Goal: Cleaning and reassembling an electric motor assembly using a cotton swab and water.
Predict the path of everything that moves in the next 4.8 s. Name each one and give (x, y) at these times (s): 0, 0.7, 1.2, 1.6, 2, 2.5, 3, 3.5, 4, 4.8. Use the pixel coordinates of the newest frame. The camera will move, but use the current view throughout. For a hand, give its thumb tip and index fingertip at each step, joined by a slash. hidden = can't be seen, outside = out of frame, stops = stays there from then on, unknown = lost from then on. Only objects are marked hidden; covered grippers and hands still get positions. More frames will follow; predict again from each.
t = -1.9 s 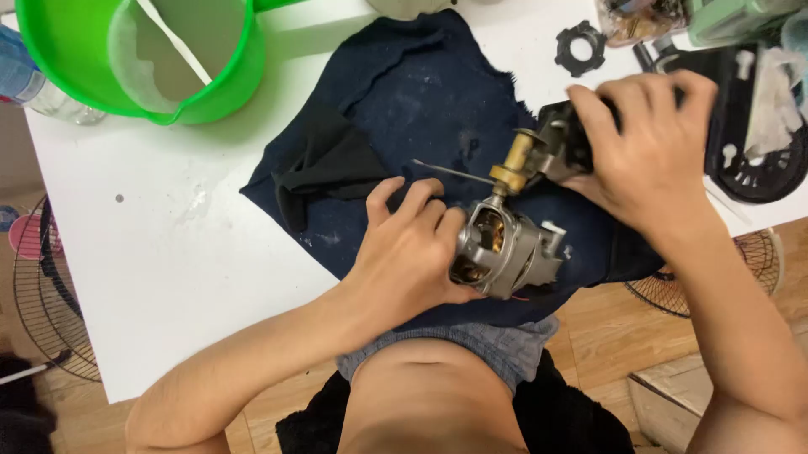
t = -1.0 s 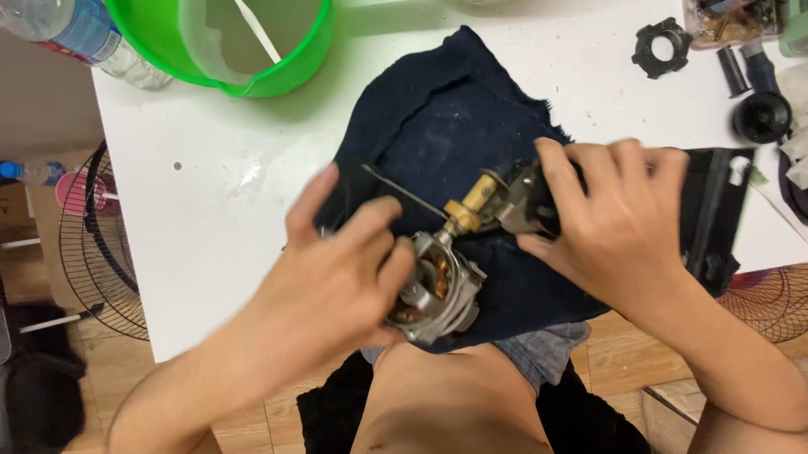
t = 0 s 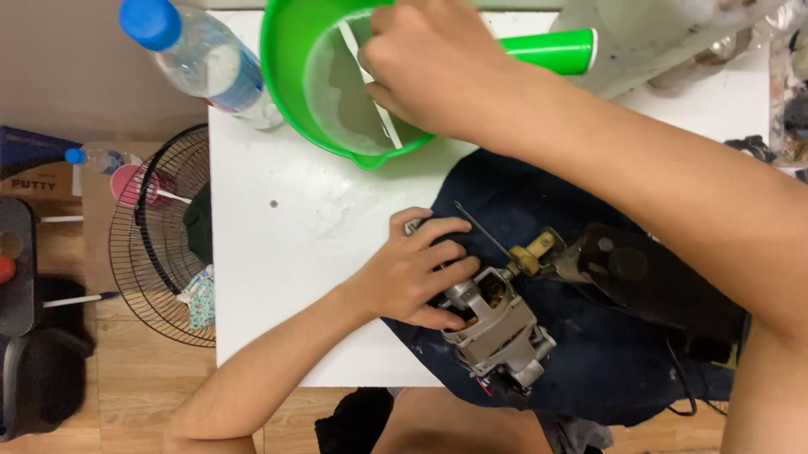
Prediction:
electric fan motor assembly with black bracket: (495, 323) (488, 323) (487, 325) (488, 328) (496, 329) (521, 321) (504, 317) (497, 322) stops
white toothbrush: (370, 83) (368, 63) (373, 50) (385, 52) (498, 74) (545, 97) (618, 286) (589, 252) (588, 244) (574, 257)
left hand: (470, 321)/(473, 265) (470, 309)/(468, 268) (472, 314)/(466, 273) (470, 315)/(465, 271) (469, 319)/(473, 274) (496, 242)/(502, 231) (453, 189)/(467, 190) (457, 194)/(462, 192) (455, 192)/(463, 196) (457, 185)/(464, 186)
right hand: (379, 85)/(404, 64) (409, 128)/(393, 105) (418, 119)/(401, 95) (442, 73)/(429, 71) (590, 60)/(563, 99) (614, 103)/(601, 120) (629, 318)/(634, 305) (632, 271)/(614, 276) (620, 280)/(600, 268) (607, 277)/(593, 285)

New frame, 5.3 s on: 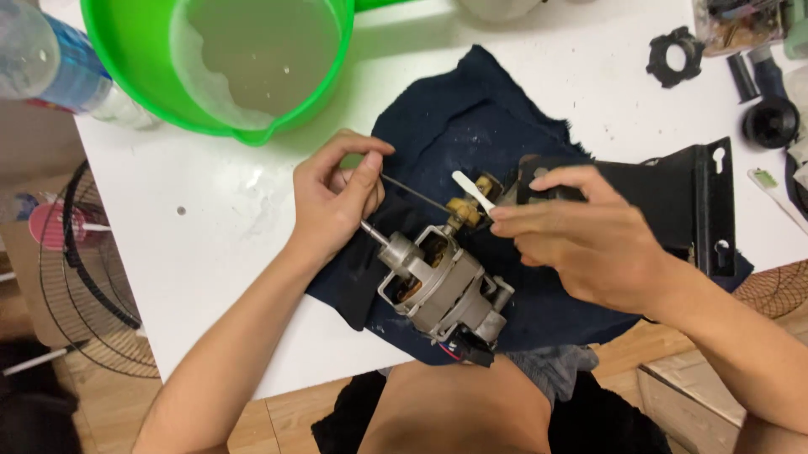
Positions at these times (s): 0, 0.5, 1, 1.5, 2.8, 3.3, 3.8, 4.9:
white toothbrush: (487, 206) (538, 191) (535, 164) (466, 118) (460, 215) (456, 204) (442, 221) (491, 155)
right hand: (512, 244)/(503, 238) (598, 185)/(581, 213) (518, 169)/(493, 185) (436, 102)/(456, 135) (440, 217)/(454, 220) (432, 185)/(454, 208) (404, 211)/(427, 219) (479, 129)/(487, 154)

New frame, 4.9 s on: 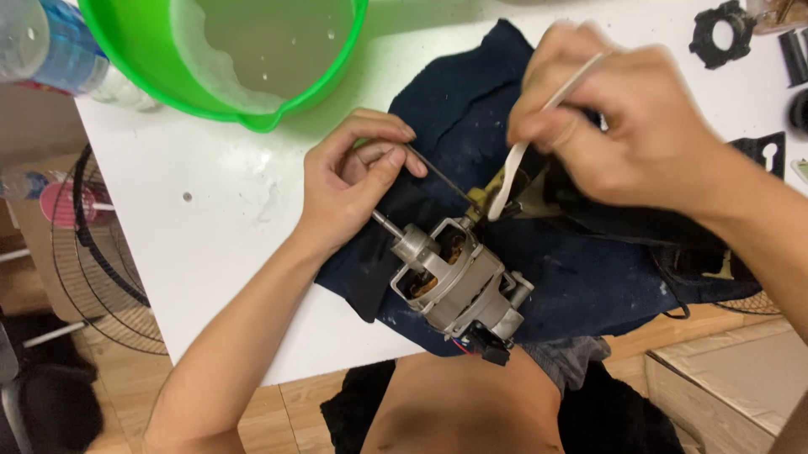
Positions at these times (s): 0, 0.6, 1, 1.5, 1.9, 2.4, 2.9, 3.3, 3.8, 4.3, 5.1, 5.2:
white toothbrush: (525, 141) (519, 142) (540, 164) (504, 205) (485, 161) (464, 173) (474, 212) (476, 227) (501, 255) (533, 266) (516, 250) (519, 253)
right hand: (514, 112)/(520, 139) (509, 111)/(512, 139) (531, 151)/(536, 159) (503, 173)/(506, 197) (474, 138)/(483, 153) (461, 158)/(477, 164) (466, 196)/(500, 218) (463, 246)/(514, 254) (485, 287)/(510, 263) (544, 306)/(545, 283) (528, 290)/(532, 273) (536, 299)/(535, 280)

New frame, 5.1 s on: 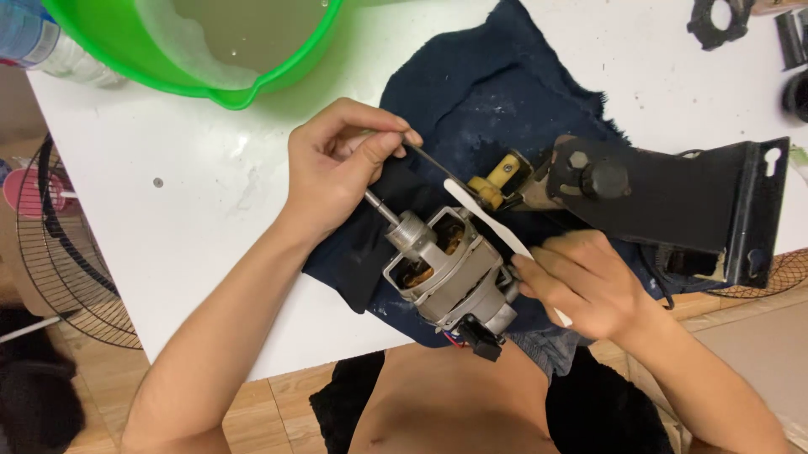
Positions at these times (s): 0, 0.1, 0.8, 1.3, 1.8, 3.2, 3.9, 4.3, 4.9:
white toothbrush: (508, 240) (511, 242) (534, 280) (566, 309) (506, 246) (485, 224) (496, 230) (496, 231) (510, 221)
right hand: (519, 281)/(524, 264) (528, 290)/(528, 271) (546, 332)/(547, 303) (588, 364)/(573, 325) (520, 318)/(512, 281) (509, 313)/(509, 276) (518, 314)/(514, 278) (518, 316)/(516, 278) (491, 233)/(494, 215)

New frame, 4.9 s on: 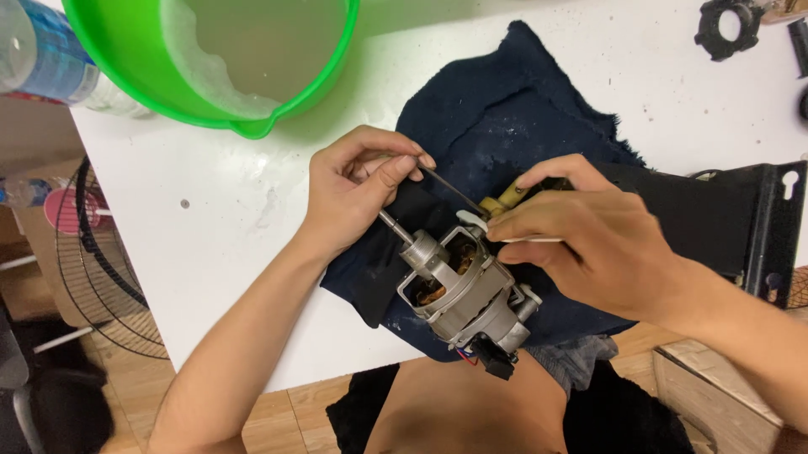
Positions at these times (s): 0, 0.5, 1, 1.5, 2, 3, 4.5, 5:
white toothbrush: (511, 237) (466, 185) (452, 233) (485, 230) (491, 223) (502, 211) (518, 241) (538, 253)
left hand: (415, 162)/(414, 151) (411, 164)/(409, 157) (411, 162)/(410, 155) (412, 162)/(412, 154) (411, 163)/(415, 152) (409, 162)/(407, 160) (390, 169)/(417, 172) (383, 166)/(419, 170)
right hand: (494, 249)/(496, 232) (444, 203)/(455, 167) (449, 222)/(461, 227) (524, 175)/(492, 225) (459, 169)/(443, 213) (543, 208)/(509, 226) (556, 293)/(516, 277) (595, 326)/(569, 287)

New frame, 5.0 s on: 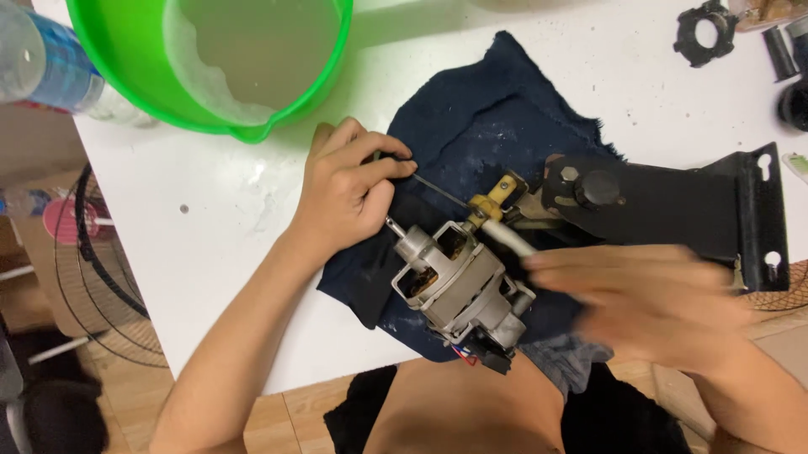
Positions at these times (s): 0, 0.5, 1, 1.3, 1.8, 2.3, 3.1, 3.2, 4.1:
white toothbrush: (524, 250) (513, 228) (505, 235) (529, 250) (585, 228) outside (280, 23) outside (525, 263)
right hand: (580, 319)/(553, 281) (550, 296)/(578, 290) (542, 280)/(512, 271) (585, 333)/(592, 299) (652, 297)/(653, 277) outside/(263, 10) (323, 59)/(318, 66) (313, 25)/(309, 15) (553, 330)/(541, 296)

